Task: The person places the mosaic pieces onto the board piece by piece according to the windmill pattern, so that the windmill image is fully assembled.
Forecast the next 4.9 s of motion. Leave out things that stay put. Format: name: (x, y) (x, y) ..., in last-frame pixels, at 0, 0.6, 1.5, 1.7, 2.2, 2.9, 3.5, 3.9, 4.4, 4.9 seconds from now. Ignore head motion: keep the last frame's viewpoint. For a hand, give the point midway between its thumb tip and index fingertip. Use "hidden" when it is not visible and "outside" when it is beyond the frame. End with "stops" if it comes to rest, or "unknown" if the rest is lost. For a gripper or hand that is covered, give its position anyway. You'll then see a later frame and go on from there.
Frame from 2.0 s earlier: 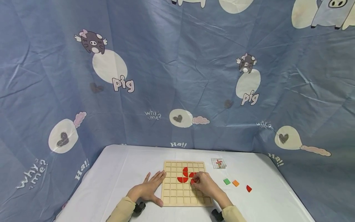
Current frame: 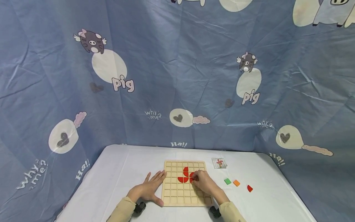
right hand: (188, 181) (189, 180) (203, 181) (209, 183) (224, 185) (244, 186) stops

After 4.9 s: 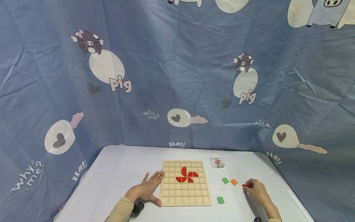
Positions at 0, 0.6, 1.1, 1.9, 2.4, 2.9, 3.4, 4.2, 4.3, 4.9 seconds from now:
red quarter-circle tile: (246, 186) (245, 186) (244, 186) (246, 186) (246, 186) (246, 187) (246, 186) (236, 181) (233, 181) (211, 180)
right hand: (241, 187) (241, 188) (240, 188) (241, 186) (243, 188) (242, 188) (242, 188) (232, 183) (228, 182) (206, 181)

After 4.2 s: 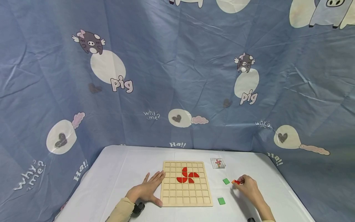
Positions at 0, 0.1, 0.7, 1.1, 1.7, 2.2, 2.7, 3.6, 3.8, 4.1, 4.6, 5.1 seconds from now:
red quarter-circle tile: (237, 182) (234, 181) (211, 181) (200, 182) (191, 184) stops
right hand: (232, 183) (229, 183) (207, 182) (195, 183) (186, 186) (186, 187) (186, 186) (187, 186) (187, 186) (187, 187) (187, 187) (192, 183)

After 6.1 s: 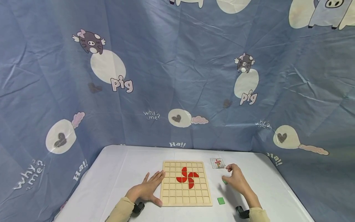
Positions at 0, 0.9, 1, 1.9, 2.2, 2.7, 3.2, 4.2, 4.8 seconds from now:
green square tile: (225, 182) (226, 181) (226, 181) (224, 182) (225, 183) (224, 182) (215, 182) (189, 182) (185, 184)
right hand: (221, 173) (222, 183) (222, 183) (221, 184) (221, 184) (221, 184) (212, 183) (186, 183) (182, 186)

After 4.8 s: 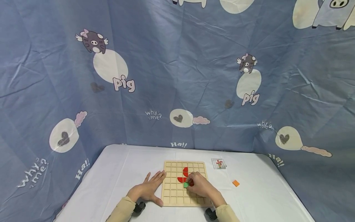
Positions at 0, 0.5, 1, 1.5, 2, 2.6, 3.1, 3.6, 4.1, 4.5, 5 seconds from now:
right hand: (183, 186) (183, 187) (183, 187) (182, 186) (182, 187) (183, 186) (189, 180) (206, 179) (225, 182) (233, 182) (232, 186)

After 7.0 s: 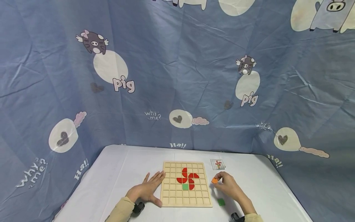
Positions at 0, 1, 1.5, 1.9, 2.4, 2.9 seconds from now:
orange square tile: (215, 181) (187, 193) (186, 193) stops
right hand: (211, 182) (184, 193) (183, 193) (181, 194) (181, 188) (181, 189)

